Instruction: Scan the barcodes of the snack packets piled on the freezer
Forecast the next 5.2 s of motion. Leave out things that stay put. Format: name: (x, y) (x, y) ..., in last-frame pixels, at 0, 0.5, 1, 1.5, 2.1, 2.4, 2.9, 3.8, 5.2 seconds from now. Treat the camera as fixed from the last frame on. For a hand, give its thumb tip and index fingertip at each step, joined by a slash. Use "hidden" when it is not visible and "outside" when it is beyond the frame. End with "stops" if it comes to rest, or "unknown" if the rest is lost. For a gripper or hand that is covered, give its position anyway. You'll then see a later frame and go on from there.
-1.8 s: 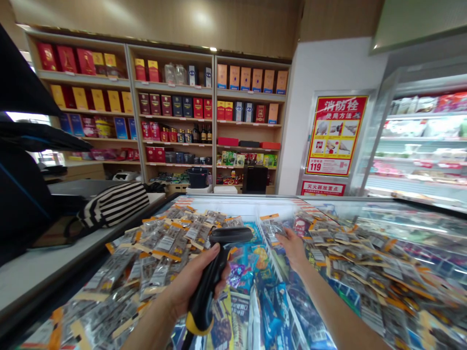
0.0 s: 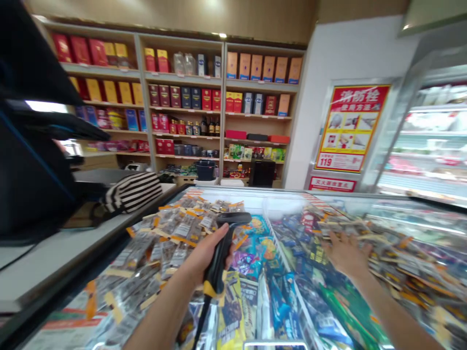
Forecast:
black and yellow barcode scanner: (222, 249) (225, 251) (242, 258) (239, 268) (231, 231) (230, 231) (240, 247) (205, 231) (230, 248)
clear snack packet with orange ends: hidden hidden hidden hidden (293, 230) (289, 224) (291, 228) (278, 221) hidden
left hand: (229, 225)/(236, 240) (232, 229)/(235, 243) (250, 236)/(254, 255) (249, 242)/(254, 259) (235, 212)/(243, 222) (235, 214)/(243, 225) (246, 228)/(255, 238) (212, 210)/(214, 222) (238, 225)/(243, 242)
right hand: (325, 242)/(329, 233) (350, 261)/(353, 244) (323, 234)/(323, 228) unknown

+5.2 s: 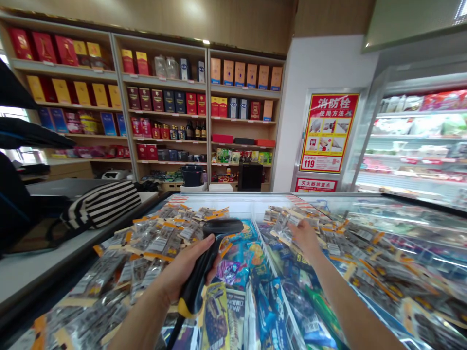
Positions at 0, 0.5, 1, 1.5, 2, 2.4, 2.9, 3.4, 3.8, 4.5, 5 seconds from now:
black and yellow barcode scanner: (205, 262) (211, 272) (218, 280) (216, 279) (219, 280) (176, 247) (176, 248) (195, 258) (201, 264) (208, 266) (189, 251)
clear snack packet with orange ends: (285, 227) (286, 228) (284, 225) (284, 228) (283, 229) (272, 228) (220, 227) hidden hidden hidden hidden
clear snack packet with orange ends: hidden hidden hidden hidden hidden hidden hidden hidden (270, 240) (269, 230) (264, 230)
left hand: (215, 236)/(220, 254) (224, 246)/(227, 267) (233, 258)/(233, 275) (231, 258)/(233, 273) (233, 260)/(234, 275) (190, 226)/(188, 239) (190, 225)/(187, 238) (209, 232)/(209, 250) (212, 237)/(218, 253) (218, 240)/(228, 252) (197, 227)/(205, 238)
right hand: (289, 225)/(290, 224) (292, 223)/(295, 224) (289, 221)/(292, 221) (290, 222)/(293, 223) (288, 224)/(290, 224) (277, 221)/(277, 222) (229, 219)/(236, 218) (277, 232)/(279, 233) (275, 245)/(275, 238) (272, 233)/(277, 231) (269, 231)/(273, 224)

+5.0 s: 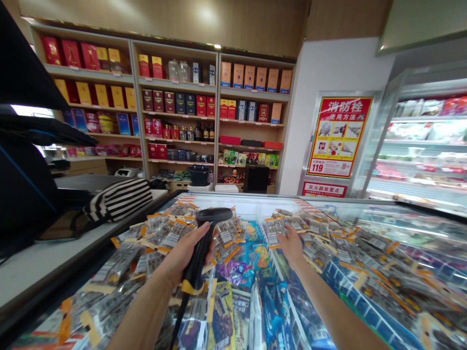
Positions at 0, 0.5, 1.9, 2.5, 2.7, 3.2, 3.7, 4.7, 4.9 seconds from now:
black and yellow barcode scanner: (202, 247) (198, 244) (218, 263) (220, 264) (220, 265) (222, 265) (221, 262) (206, 251) (204, 250)
clear snack packet with orange ends: (274, 231) (227, 237) (247, 259) stops
clear snack packet with orange ends: hidden hidden (278, 239) (280, 228) (279, 227) (279, 227) (275, 230) (269, 230) (255, 232)
left hand: (210, 224)/(217, 235) (206, 223)/(211, 234) (228, 237)/(234, 254) (228, 239)/(238, 252) (229, 240)/(238, 254) (231, 243)/(240, 256) (231, 241)/(239, 252) (217, 229)/(219, 244) (215, 228)/(218, 239)
right hand: (277, 233)/(281, 226) (240, 225)/(243, 220) (282, 242)/(285, 236) (286, 231)/(286, 230) (285, 231)/(286, 230) (285, 231)/(285, 230) (282, 231)/(282, 230) (275, 230)/(275, 228) (255, 230)/(253, 227)

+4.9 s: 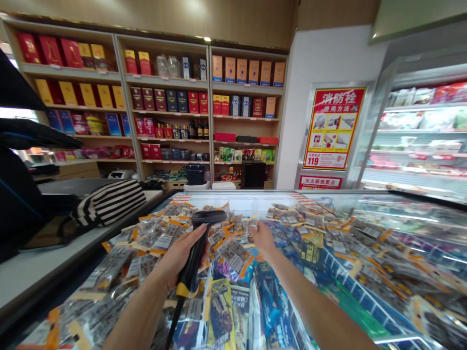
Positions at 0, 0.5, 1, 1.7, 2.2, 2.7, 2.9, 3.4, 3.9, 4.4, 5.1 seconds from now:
black and yellow barcode scanner: (196, 250) (198, 251) (208, 260) (213, 271) (215, 272) (215, 271) (215, 269) (209, 263) (191, 247) (202, 255) (207, 260)
clear snack packet with orange ends: (250, 228) (234, 229) hidden hidden hidden hidden hidden hidden hidden hidden hidden
clear snack packet with orange ends: hidden hidden (290, 216) (276, 228) (280, 227) (280, 228) (280, 227) (280, 227) (233, 229) (230, 231) hidden
left hand: (207, 227)/(211, 237) (210, 227)/(215, 236) (220, 235)/(223, 251) (226, 244)/(236, 259) (228, 247)/(237, 262) (228, 246)/(237, 261) (227, 245)/(236, 257) (218, 237)/(225, 252) (200, 224)/(205, 235) (213, 230)/(218, 241) (220, 234)/(222, 248)
right hand: (250, 227)/(249, 223) (240, 222)/(244, 219) (295, 224)/(294, 218) (280, 233)/(280, 226) (283, 231)/(280, 227) (282, 232)/(281, 227) (283, 232)/(281, 227) (282, 232)/(281, 225) (239, 224)/(241, 218) (268, 215)/(271, 211) (288, 232)/(295, 240)

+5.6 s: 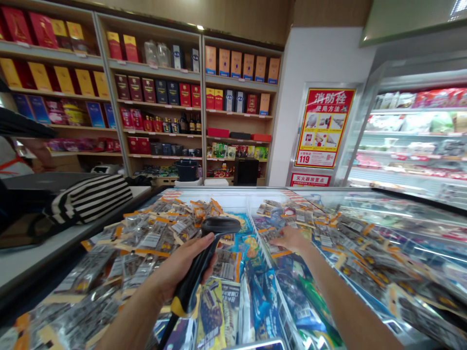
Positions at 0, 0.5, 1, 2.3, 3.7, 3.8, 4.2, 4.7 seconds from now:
black and yellow barcode scanner: (201, 262) (201, 266) (203, 266) (179, 247) (201, 268) (200, 268) (202, 267) (196, 257)
clear snack packet with orange ends: (275, 242) (274, 220) (273, 221) hidden hidden hidden hidden hidden
left hand: (213, 235)/(219, 252) (212, 238)/(223, 251) (215, 241)/(223, 255) (189, 221)/(193, 236) (212, 237)/(223, 252) (212, 237)/(223, 252) (212, 238)/(223, 252) (204, 230)/(215, 240)
right hand: (272, 239)/(280, 243) (276, 226)/(276, 220) (274, 227)/(274, 221) (261, 217)/(261, 211) (282, 228)/(278, 223) (282, 228)/(278, 223) (280, 227)/(277, 225) (277, 226)/(274, 221)

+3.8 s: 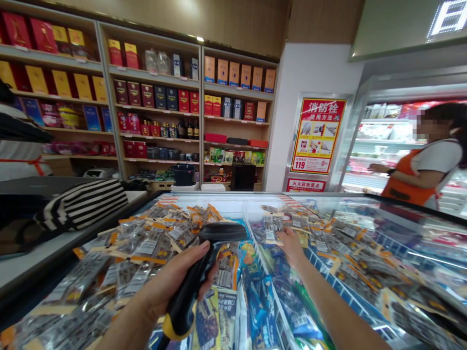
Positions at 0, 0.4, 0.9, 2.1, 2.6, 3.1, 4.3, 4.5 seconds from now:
black and yellow barcode scanner: (198, 274) (199, 274) (193, 263) (148, 281) (177, 264) (198, 251) (184, 319) (186, 322)
clear snack packet with orange ends: (274, 228) (271, 228) (270, 228) (205, 214) hidden hidden hidden hidden
clear snack packet with orange ends: hidden hidden hidden hidden hidden hidden (271, 265) (258, 262)
left hand: (209, 243)/(220, 257) (210, 243)/(220, 258) (201, 236)/(212, 246) (166, 248)/(171, 263) unknown
right hand: (279, 233)/(274, 228) (276, 232)/(273, 230) (273, 232)/(271, 226) (197, 222)/(204, 214) (263, 210)/(265, 203) (287, 236)/(281, 225) (275, 252)/(271, 250) (260, 249)/(270, 249)

